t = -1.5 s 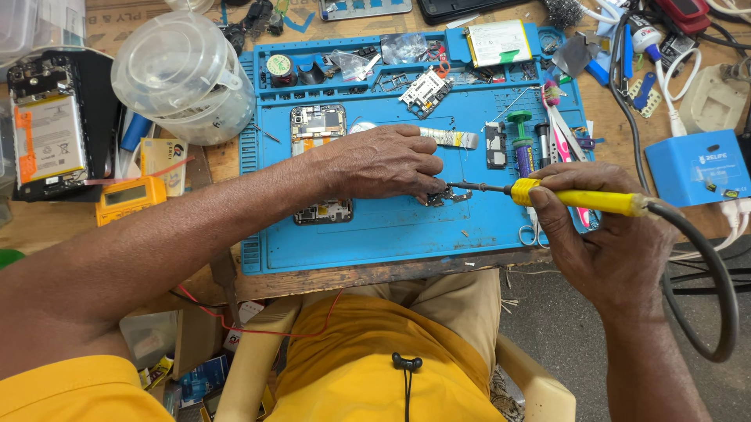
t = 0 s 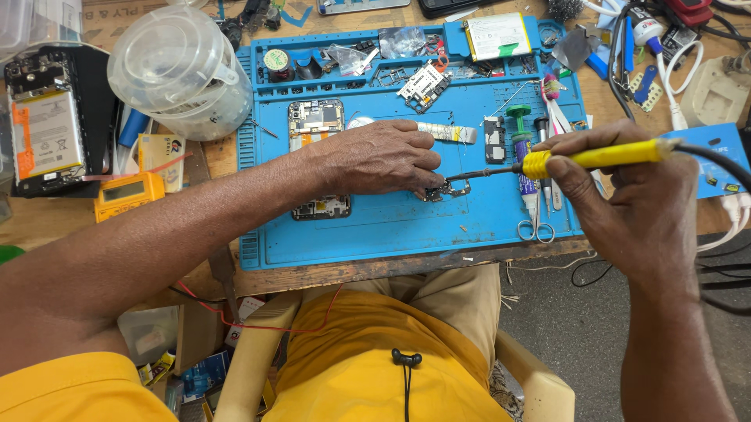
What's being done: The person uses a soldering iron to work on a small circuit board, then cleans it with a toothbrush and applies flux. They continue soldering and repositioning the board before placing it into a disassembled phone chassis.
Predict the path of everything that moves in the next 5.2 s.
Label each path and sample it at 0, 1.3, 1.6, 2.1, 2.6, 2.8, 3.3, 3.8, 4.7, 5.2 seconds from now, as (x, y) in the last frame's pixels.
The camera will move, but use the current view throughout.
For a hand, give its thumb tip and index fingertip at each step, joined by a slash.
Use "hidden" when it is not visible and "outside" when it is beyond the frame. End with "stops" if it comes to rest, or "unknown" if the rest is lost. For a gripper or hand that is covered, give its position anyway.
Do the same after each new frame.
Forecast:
yellow soldering iron: (537, 165) (581, 252) (599, 263) (679, 302) (694, 317) (693, 319) (685, 323) (690, 317) (569, 272) (576, 266)
small black circuit board: (445, 190) (459, 245) (460, 243) (460, 245) (461, 246) (458, 246) (450, 250) (464, 217) (452, 239) (451, 238)
left hand: (419, 198)/(435, 183) (432, 256)/(455, 239) (433, 251)/(451, 236) (431, 262)/(465, 233) (437, 281)/(497, 226) (441, 283)/(473, 219) (438, 235)/(456, 230) (448, 212)/(455, 206) (431, 254)/(446, 233) (434, 241)/(445, 225)
right hand: (551, 155)/(563, 143) (598, 254)/(617, 251) (625, 266)/(647, 263) (710, 321)/(712, 323) (727, 352)/(716, 344) (719, 350)/(708, 342) (709, 352)/(705, 347) (726, 346)/(721, 343) (590, 274)/(609, 268) (601, 268)/(621, 262)

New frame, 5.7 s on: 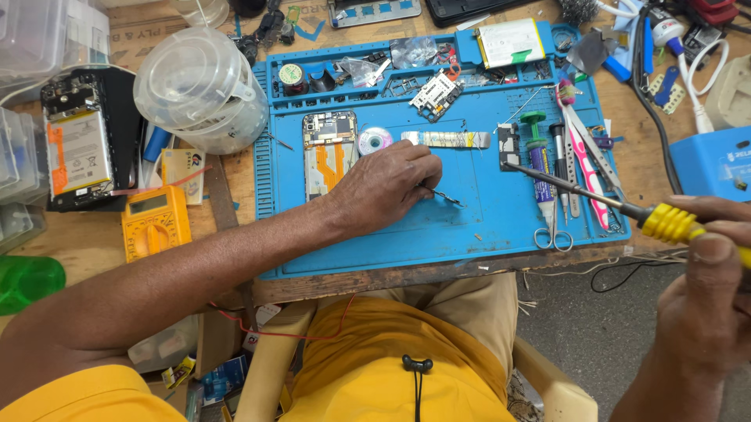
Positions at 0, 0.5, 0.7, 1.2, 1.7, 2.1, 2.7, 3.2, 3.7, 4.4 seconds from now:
yellow soldering iron: (671, 224) (677, 240) (672, 242) (649, 246) (652, 249) (666, 253) (666, 256) (661, 254) (646, 243) (574, 207)
small black circuit board: (445, 197) (449, 212) (450, 213) (448, 210) (451, 211) (450, 209) (447, 202) (441, 193) stops
left hand: (432, 196)/(428, 185) (417, 220)/(430, 208) (431, 218)/(444, 206) (406, 221)/(439, 217) (420, 223)/(442, 209) (421, 214)/(432, 204) (436, 209)/(440, 198) (435, 184)/(434, 182) (407, 193)/(436, 183) (407, 195)/(438, 185)
right hand: (684, 241)/(688, 239) (686, 259)/(681, 257) (690, 262)/(682, 258) (689, 272)/(676, 267) (688, 274)/(682, 271) (705, 273)/(690, 275) (702, 282)/(694, 281) (694, 275)/(695, 279) (680, 261)/(678, 264) (597, 205)/(616, 206)

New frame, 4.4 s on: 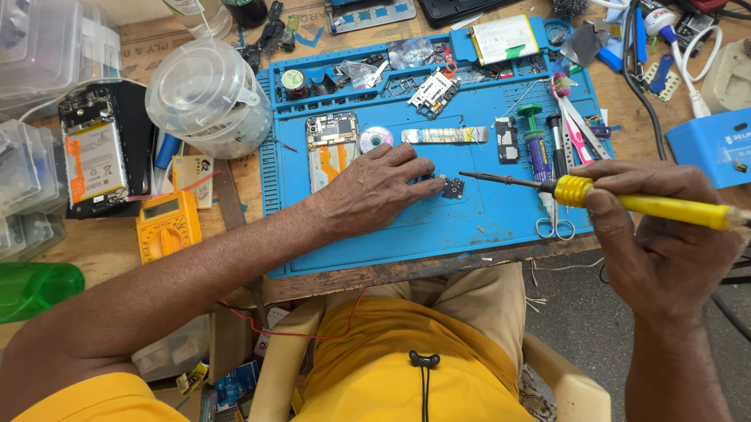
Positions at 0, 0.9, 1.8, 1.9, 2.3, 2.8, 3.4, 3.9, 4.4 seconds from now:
yellow soldering iron: (573, 191) (639, 206) (671, 234) (671, 238) (662, 238) (655, 244) (642, 245) (573, 282) (555, 280)
small black circuit board: (447, 186) (453, 197) (444, 263) (444, 264) (439, 258) (440, 256) (438, 249) stops
left hand: (412, 189)/(442, 178) (422, 195)/(446, 177) (421, 256)/(447, 248) (430, 289)/(446, 247) (435, 285)/(442, 250) (439, 285)/(443, 254) (415, 277)/(441, 262) stops
right hand: (595, 187)/(613, 188) (674, 221)/(675, 223) (708, 252)/(686, 260) (709, 257)/(688, 266) (704, 257)/(681, 260) (701, 265)/(679, 266) (681, 259)/(665, 266) (598, 284)/(614, 278) (574, 277)/(589, 274)

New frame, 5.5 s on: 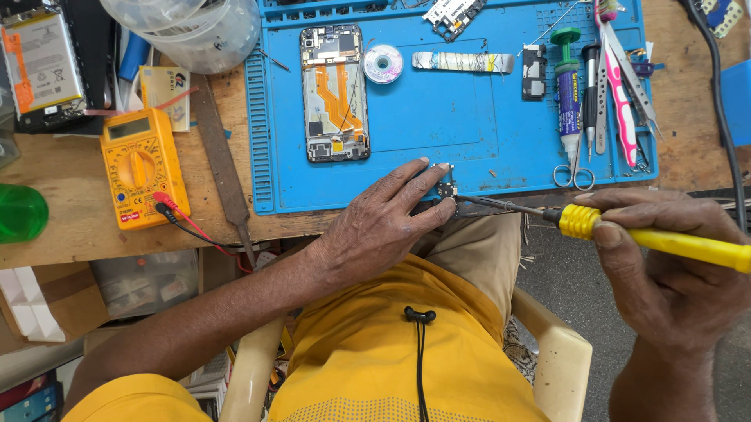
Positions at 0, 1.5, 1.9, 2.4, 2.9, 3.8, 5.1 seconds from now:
yellow soldering iron: (580, 222) (570, 224) (569, 217) (567, 221) (596, 219) (632, 123) (628, 140)
left hand: (413, 225)/(446, 202) (421, 224)/(439, 209) (421, 224)/(438, 209) (420, 223)/(440, 206) (414, 224)/(444, 205) (439, 226)/(438, 172) (437, 221)/(434, 154)
right hand: (606, 222)/(618, 222) (593, 221)/(610, 218) (590, 223)/(610, 212) (595, 223)/(616, 218) (620, 225)/(647, 222) (660, 122)/(676, 123) (649, 151)/(673, 152)

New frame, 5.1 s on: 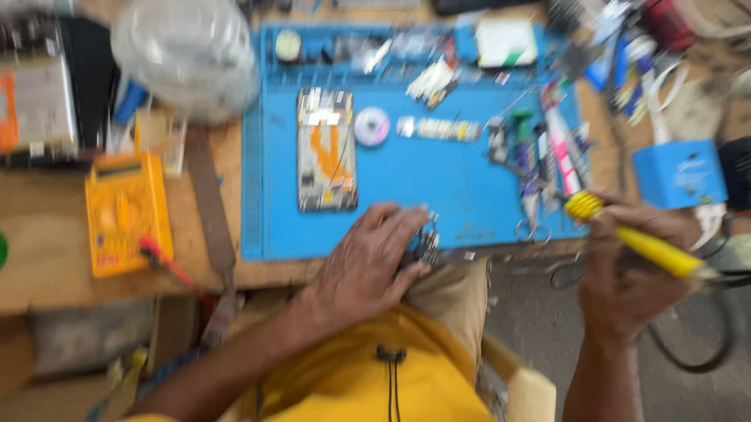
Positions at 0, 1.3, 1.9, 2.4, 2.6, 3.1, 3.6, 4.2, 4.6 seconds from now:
yellow soldering iron: (583, 207) (541, 224) (558, 254) (553, 254) (553, 255) (555, 256) (549, 257) (577, 257) (625, 260)
small black circuit board: (426, 241) (425, 242) (428, 243) (427, 242) (427, 243) (427, 242) (427, 242) (428, 241) (434, 227)
left hand: (424, 270)/(422, 210) (423, 269)/(420, 210) (425, 275)/(428, 246) (425, 275)/(428, 246) (424, 274)/(426, 246) (424, 274)/(427, 246) (424, 275)/(426, 247) (426, 277)/(427, 247) (425, 233)/(434, 222)
right hand: (600, 218)/(618, 220) (539, 238)/(557, 233) (584, 249)/(592, 256) (578, 249)/(587, 250) (579, 248)/(590, 249) (580, 252)/(593, 253) (573, 255)/(584, 254) (606, 256)/(614, 250) (652, 265)/(651, 268)

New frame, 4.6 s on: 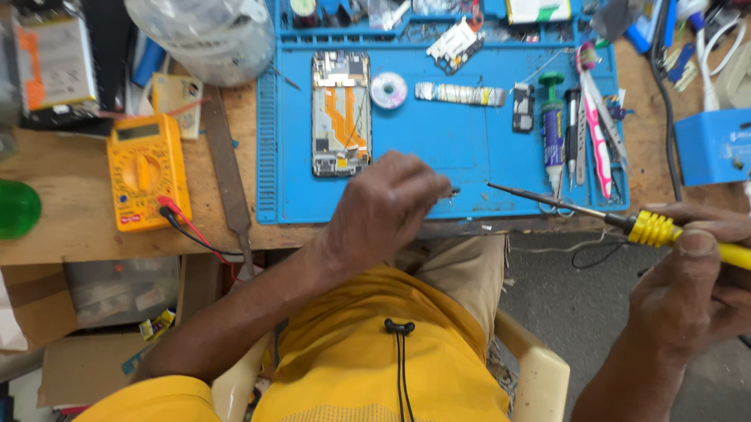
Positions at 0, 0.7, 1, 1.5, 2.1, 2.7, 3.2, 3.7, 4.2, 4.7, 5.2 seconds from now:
yellow soldering iron: (652, 230) (602, 196) (549, 175) (530, 163) (547, 142) (545, 132) (546, 145) (545, 145) (539, 155) (557, 163) (549, 178)
small black circuit board: (448, 191) (444, 163) (443, 162) (443, 159) (443, 159) (448, 159) stops
left hand: (439, 197)/(448, 187) (427, 161)/(437, 137) (425, 172)/(429, 150) (424, 171)/(429, 152) (417, 167)/(436, 143) stops
right hand: (683, 235)/(681, 239) (629, 194)/(646, 197) (569, 171)/(589, 162) (544, 158)/(560, 149) (566, 128)/(581, 121) (560, 122)/(576, 112) (563, 131)/(581, 129) (558, 134)/(579, 129) (550, 140)/(568, 144) (572, 165)/(590, 159) (564, 174)/(582, 175)

